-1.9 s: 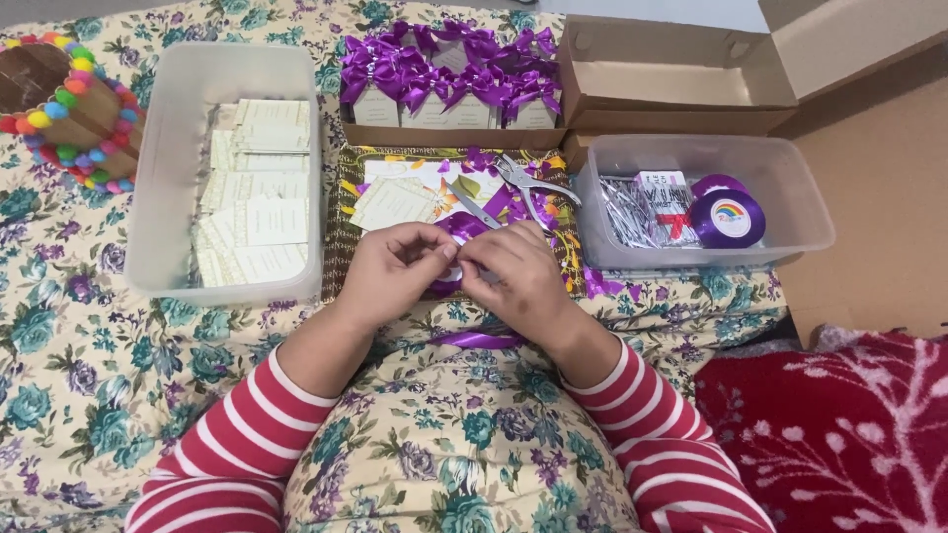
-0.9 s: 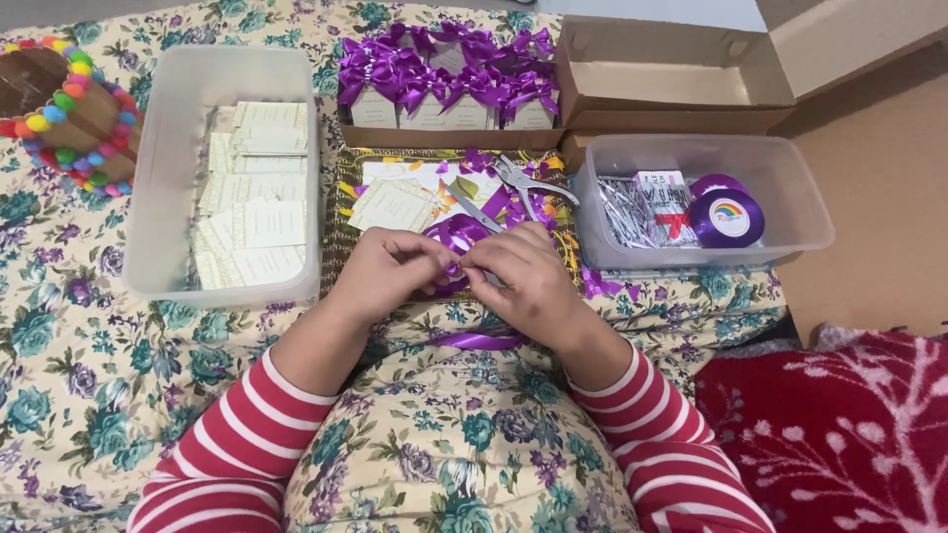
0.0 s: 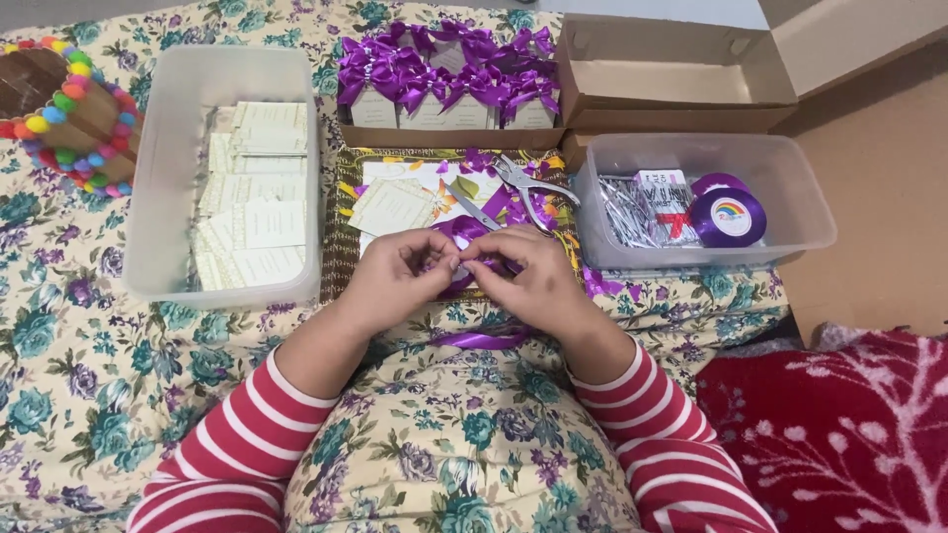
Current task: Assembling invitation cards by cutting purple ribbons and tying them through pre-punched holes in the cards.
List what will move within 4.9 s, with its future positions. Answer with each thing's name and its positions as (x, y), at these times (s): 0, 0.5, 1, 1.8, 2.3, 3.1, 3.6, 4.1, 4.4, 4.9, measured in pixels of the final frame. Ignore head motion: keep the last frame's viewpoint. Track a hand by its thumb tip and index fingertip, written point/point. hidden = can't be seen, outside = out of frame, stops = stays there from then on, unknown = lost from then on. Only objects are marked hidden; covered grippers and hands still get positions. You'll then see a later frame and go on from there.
small purple ribbon bow: (461, 268) (461, 261) (474, 265) (494, 225) (502, 223) (501, 220) (498, 233) stops
left hand: (456, 266)/(460, 263) (461, 265)/(462, 250) (466, 275)/(461, 259) (478, 235)/(486, 224) (491, 227)/(494, 217) (474, 226)/(480, 220) (466, 223)/(479, 221) (482, 240)/(487, 231) (476, 244)/(486, 233) (469, 227)/(478, 230)
right hand: (469, 267)/(466, 258) (468, 262)/(467, 254) (471, 263)/(467, 253) (498, 234)/(511, 208) (480, 245)/(492, 201) (483, 241)/(490, 213) (477, 247)/(484, 216) (479, 253)/(493, 215) (479, 258)/(494, 216) (484, 260)/(491, 222)

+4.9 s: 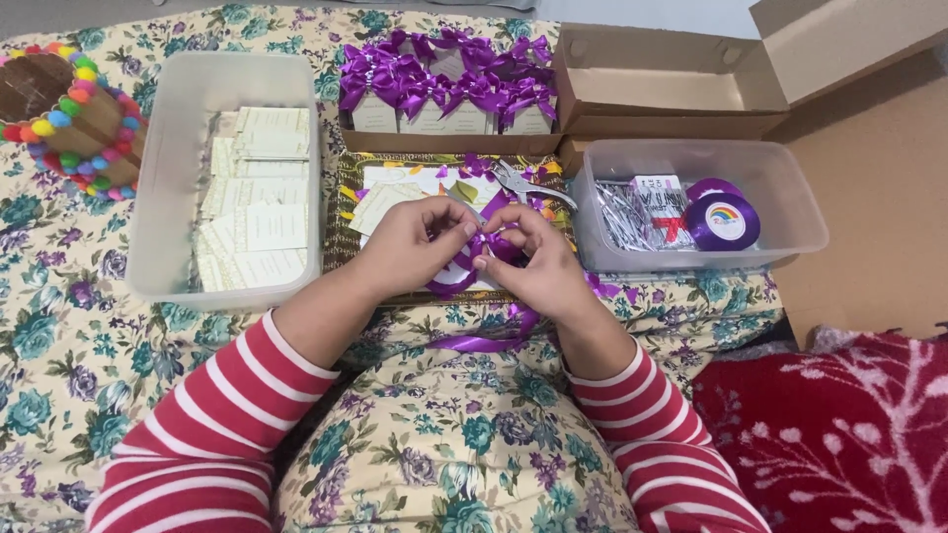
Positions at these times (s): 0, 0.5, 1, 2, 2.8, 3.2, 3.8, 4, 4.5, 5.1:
left hand: (469, 232)/(478, 235) (479, 248)/(483, 235) (475, 267)/(482, 255) (474, 230)/(481, 224) (469, 228)/(478, 224) (482, 248)/(486, 232) (481, 250)/(486, 241) (486, 256)/(488, 248) (479, 251)/(484, 246) (477, 238)/(487, 232)
right hand: (484, 265)/(491, 227) (495, 236)/(489, 228) (497, 238)/(506, 221) (486, 241)/(487, 231) (487, 245)/(483, 232) (493, 231)/(490, 223) (494, 239)/(493, 240) (492, 242)/(484, 244) (504, 237)/(496, 238) (490, 245)/(492, 224)

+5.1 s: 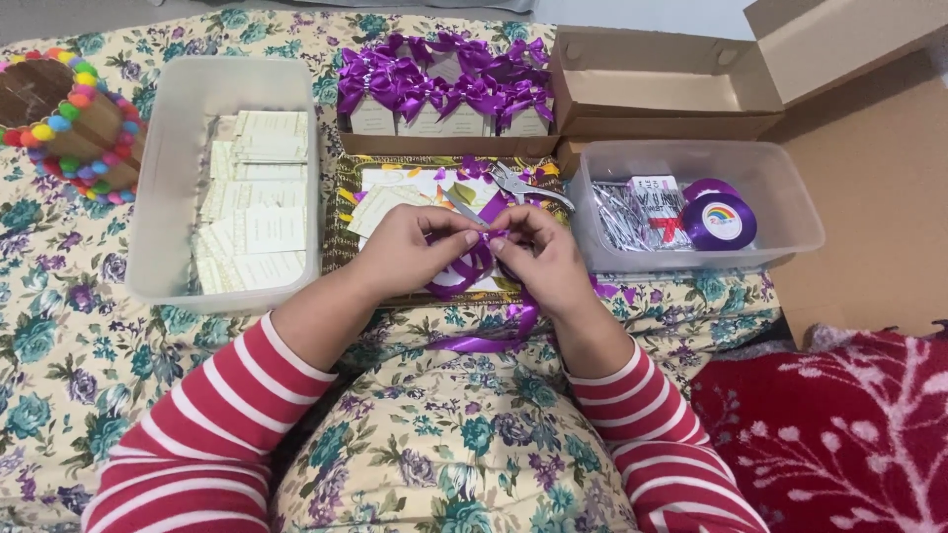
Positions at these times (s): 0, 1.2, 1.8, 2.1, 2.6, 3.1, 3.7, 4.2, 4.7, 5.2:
right hand: (488, 246)/(490, 225) (485, 247)/(486, 237) (483, 248)/(481, 242) (491, 232)/(490, 232) (492, 226)/(489, 235) (494, 226)/(491, 235) (492, 234)/(484, 236) (482, 248)/(485, 237) (486, 259)/(491, 246) (481, 267)/(497, 230)

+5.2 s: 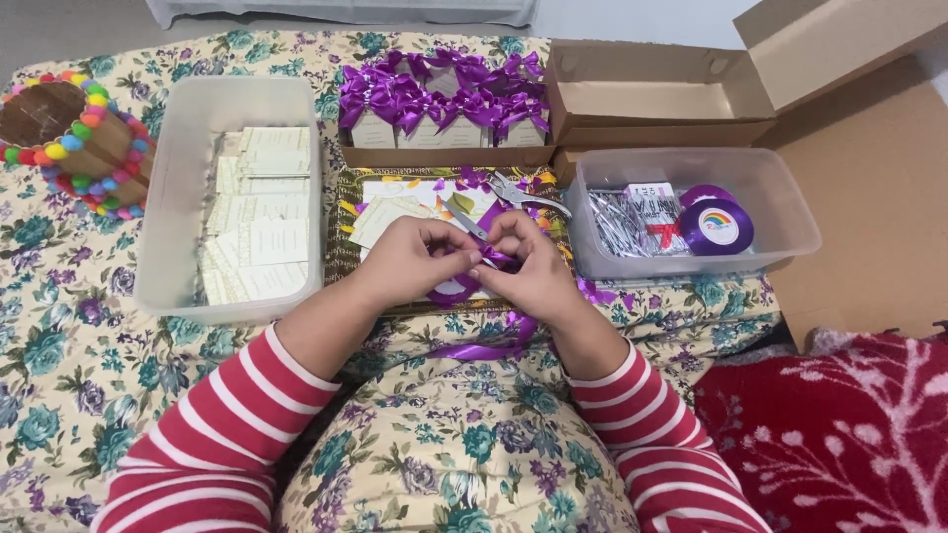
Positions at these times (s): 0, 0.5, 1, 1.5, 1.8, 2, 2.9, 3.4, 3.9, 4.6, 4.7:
small purple ribbon bow: (490, 256) (480, 235) (478, 243) (480, 245) (476, 259) (475, 264) (477, 242) (485, 248) (483, 258) (482, 245) (480, 245)
left hand: (470, 264)/(476, 259) (461, 246)/(469, 251) (463, 243)/(468, 249) (464, 254)/(471, 256) (475, 263)/(478, 262) (474, 269)/(474, 269) (453, 214)/(473, 233) (466, 250)/(469, 249) (471, 262)/(468, 256) (468, 249)/(473, 250) (472, 251)/(476, 253)
right hand: (480, 276)/(495, 240) (495, 242)/(507, 223) (484, 246)/(485, 237) (488, 239)/(478, 229) (481, 252)/(482, 251) (487, 248)/(484, 257) (485, 244)/(482, 249) (475, 259)/(480, 257) (471, 273)/(477, 269) (483, 254)/(481, 243) (478, 251)/(473, 233)

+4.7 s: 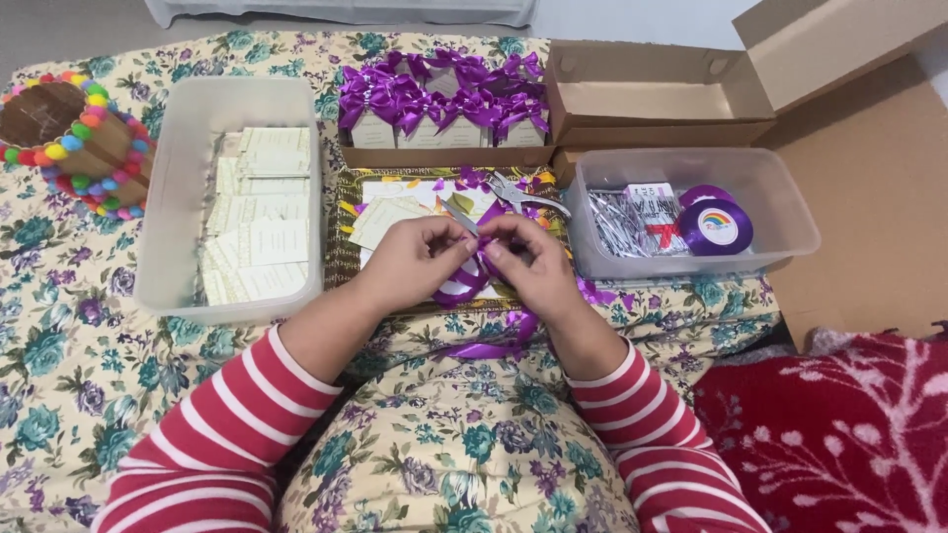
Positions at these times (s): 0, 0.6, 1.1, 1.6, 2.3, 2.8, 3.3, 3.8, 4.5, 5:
small purple ribbon bow: (481, 243) (502, 239) (508, 227) (500, 220) stops
cream invitation card: (387, 216) (387, 216) (387, 216) (414, 220) (426, 228) (486, 226) (467, 232) (430, 227) (439, 240) (439, 238)
metal hole punch: (517, 197) (517, 197) (517, 197) (517, 197) (517, 197) (524, 192) (516, 192) (509, 212) (515, 239) (506, 232)
left hand: (473, 249)/(477, 251) (426, 201)/(449, 192) (408, 241)/(386, 214) (425, 257)/(396, 235) (395, 234)/(397, 232) (430, 237)/(448, 220) (424, 242)/(416, 193) (411, 236)/(425, 208) (439, 251)/(427, 229) (431, 251)/(421, 214)
right hand: (479, 250)/(474, 231) (512, 227)/(504, 237) (509, 218)/(507, 212) (521, 228)/(515, 199) (516, 235)/(520, 199) (516, 236)/(523, 193) (533, 227)/(521, 192) (527, 237)/(513, 211) (525, 269)/(500, 251) (544, 234)/(530, 219)

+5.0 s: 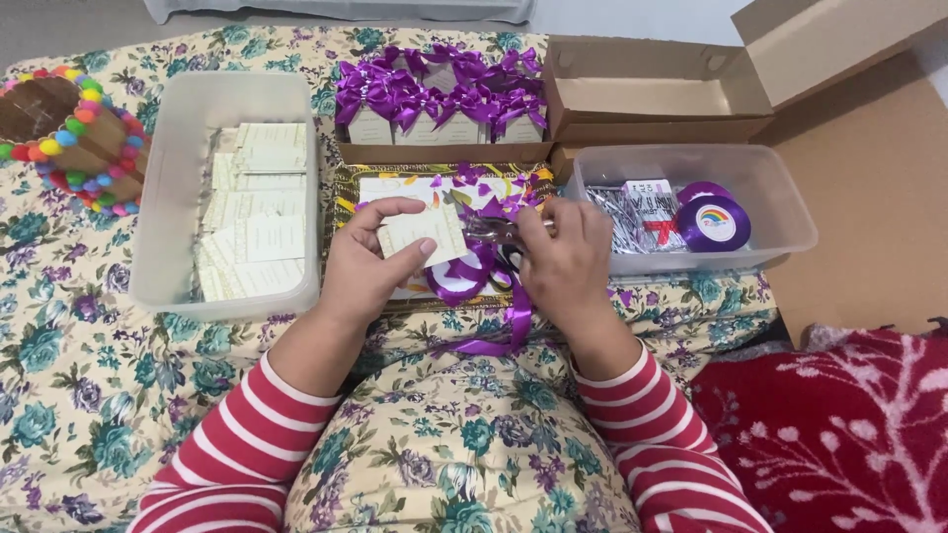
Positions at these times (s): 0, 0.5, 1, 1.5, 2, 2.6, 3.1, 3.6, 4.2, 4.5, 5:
cream invitation card: (424, 237) (425, 244) (426, 245) (429, 245) (429, 246) (429, 247) (431, 249) (432, 246) (419, 241) (417, 244) (423, 258)
metal hole punch: (501, 231) (502, 235) (499, 238) (494, 242) (494, 244) (493, 248) (493, 249) (497, 240) (523, 209) (514, 195) hidden
left hand: (426, 249)/(416, 213) (431, 248)/(429, 215) (430, 248)/(432, 217) (437, 249)/(439, 217) (436, 252)/(438, 220) (438, 251)/(439, 220) (439, 252)/(440, 222) (441, 253)/(442, 223) (425, 244)/(410, 214) (413, 242)/(417, 208) (426, 238)/(443, 223)
right hand: (540, 233)/(525, 217) (545, 225)/(535, 225) (538, 232)/(528, 228) (531, 234)/(522, 228) (530, 237)/(522, 229) (531, 237)/(522, 232) (530, 238)/(522, 232) (533, 228)/(526, 226) (524, 222)/(517, 216) (512, 227)/(505, 205) (483, 227)/(467, 216)

